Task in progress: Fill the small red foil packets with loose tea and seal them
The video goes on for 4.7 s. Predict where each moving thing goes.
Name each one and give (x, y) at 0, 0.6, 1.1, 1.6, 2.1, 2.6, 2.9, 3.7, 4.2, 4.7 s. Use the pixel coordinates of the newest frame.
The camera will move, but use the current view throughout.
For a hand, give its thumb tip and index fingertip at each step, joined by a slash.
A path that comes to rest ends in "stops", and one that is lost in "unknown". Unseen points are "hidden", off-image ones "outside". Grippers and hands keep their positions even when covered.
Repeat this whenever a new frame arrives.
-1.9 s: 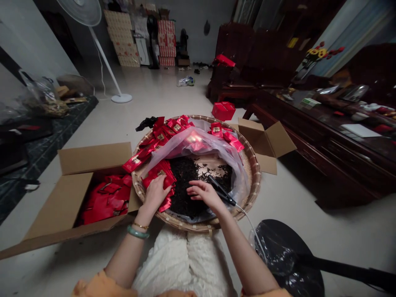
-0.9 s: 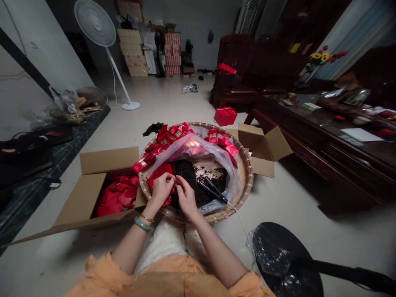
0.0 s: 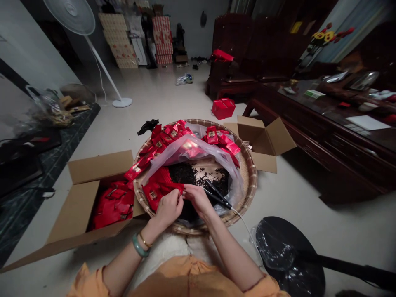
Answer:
red foil tea packet: (176, 189) (179, 183) (176, 183) (182, 191) (182, 194) (185, 196) (184, 196) (179, 194) (175, 193) (167, 187)
left hand: (179, 197)/(180, 200) (178, 194)/(181, 197) (185, 197)/(187, 198) (173, 192)/(184, 181) (180, 201)/(187, 186) (178, 200)/(186, 189) (176, 199)/(181, 189) (177, 201)/(180, 186) (174, 199)/(177, 184) (169, 191)/(168, 178)
right hand: (184, 190)/(178, 186) (179, 191)/(173, 190) (185, 182)/(174, 191) (195, 180)/(178, 190) (186, 182)/(177, 190) (184, 195)/(180, 195) (186, 194)/(181, 194) (183, 193)/(180, 194) (180, 192)/(175, 192) (179, 191)/(181, 171)

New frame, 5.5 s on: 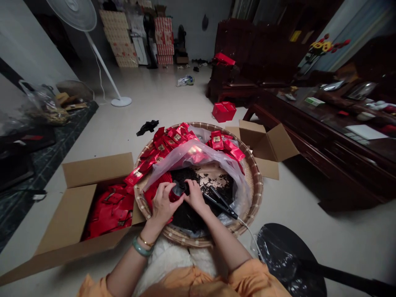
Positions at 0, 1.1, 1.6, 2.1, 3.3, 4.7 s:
red foil tea packet: (174, 195) (177, 190) (182, 185) (187, 186) (184, 186) (185, 190)
handful of dark loose tea: hidden (199, 186) (205, 183) (210, 178) (192, 180) hidden
left hand: (181, 194)/(175, 184) (178, 188)/(180, 187) (182, 188)/(187, 188) (189, 189)/(192, 189) (186, 188)/(190, 186) (185, 193)/(190, 191)
right hand: (185, 194)/(184, 182) (204, 177)/(200, 177) (209, 175)/(206, 175) (215, 169)/(212, 169) (195, 175)/(187, 171) (192, 188)/(189, 182)

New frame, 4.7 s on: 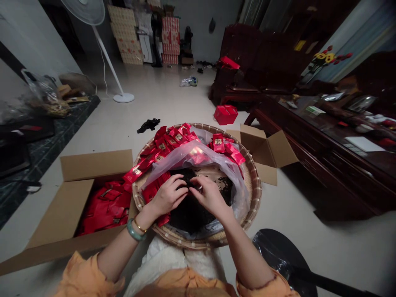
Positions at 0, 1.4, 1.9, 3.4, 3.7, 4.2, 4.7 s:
red foil tea packet: (184, 191) (187, 194) (187, 197) (188, 205) (187, 212) (189, 217) (190, 211)
black corded heat sealer: (230, 213) (230, 213) (230, 213) (230, 213) (230, 213) (230, 213) (219, 206)
left hand: (184, 193)/(189, 192) (186, 196)/(189, 193) (188, 198)/(190, 186) (197, 202)/(196, 201) (197, 198)/(197, 205) (196, 202)/(197, 207) (197, 206)/(197, 202)
right hand: (192, 189)/(189, 183) (192, 197)/(192, 194) (193, 195)/(191, 195) (196, 191)/(195, 190) (192, 190)/(192, 190) (186, 190)/(196, 198) (202, 180)/(202, 185)

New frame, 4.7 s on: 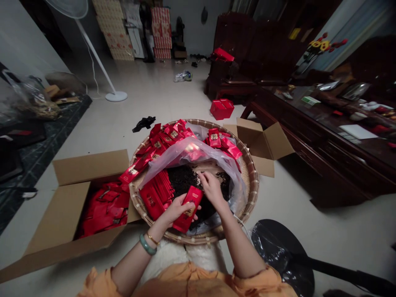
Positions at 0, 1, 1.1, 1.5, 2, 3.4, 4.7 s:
black corded heat sealer: (214, 200) (195, 190) stops
left hand: (195, 203)/(195, 198) (189, 196)/(194, 198) (188, 196)/(194, 200) (188, 195)/(195, 202) (187, 193)/(196, 201) stops
right hand: (199, 177)/(199, 182) (194, 193)/(191, 189) (194, 193)/(191, 189) stops

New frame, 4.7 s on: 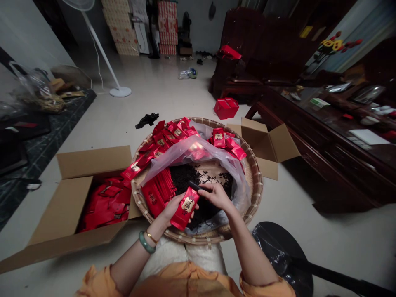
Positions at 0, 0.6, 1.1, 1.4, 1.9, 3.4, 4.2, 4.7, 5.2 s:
red foil tea packet: (185, 208) (184, 206) (188, 207) (187, 213) (206, 150) hidden hidden hidden hidden
red foil tea packet: hidden hidden hidden hidden hidden hidden (174, 201) (177, 203) (185, 196)
black corded heat sealer: (199, 189) (211, 186) (214, 190) (216, 193) stops
left hand: (186, 192)/(196, 202) (185, 192)/(194, 201) (188, 191)/(195, 194) (191, 190)/(192, 192) (178, 183)/(181, 178) unknown
right hand: (199, 191)/(196, 187) (207, 187)/(207, 181) (201, 187)/(200, 191) (195, 193)/(196, 197) (226, 157)/(225, 158) (184, 201)/(181, 198) (191, 195)/(187, 184) (185, 196)/(186, 198) (190, 191)/(182, 196)

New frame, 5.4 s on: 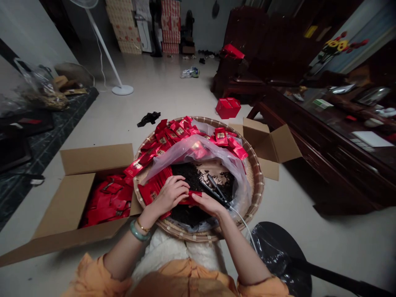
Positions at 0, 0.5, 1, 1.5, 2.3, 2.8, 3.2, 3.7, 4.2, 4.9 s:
red foil tea packet: (189, 198) (190, 197) (189, 196) (177, 184) (177, 184) (180, 185) (182, 185) (184, 188) (191, 186) (189, 187)
handful of dark loose tea: hidden hidden hidden hidden hidden hidden (202, 190) (208, 185) (208, 174) (197, 181)
left hand: (187, 194)/(189, 194) (186, 202)/(194, 189) (184, 202)/(189, 188) (177, 189)/(178, 178) (180, 187)/(178, 178) (182, 188)/(181, 178) (184, 189)/(182, 179) (186, 190)/(186, 180) (193, 191)/(192, 180) (192, 191)/(189, 180)
right hand: (192, 194)/(183, 197) (199, 183)/(184, 196) (198, 182)/(185, 193) (191, 197)/(196, 183) (192, 187)/(191, 185) (191, 189)/(192, 187) (206, 180)/(200, 181) (214, 175)/(210, 178) (221, 166)/(211, 165) (208, 175)/(194, 173)

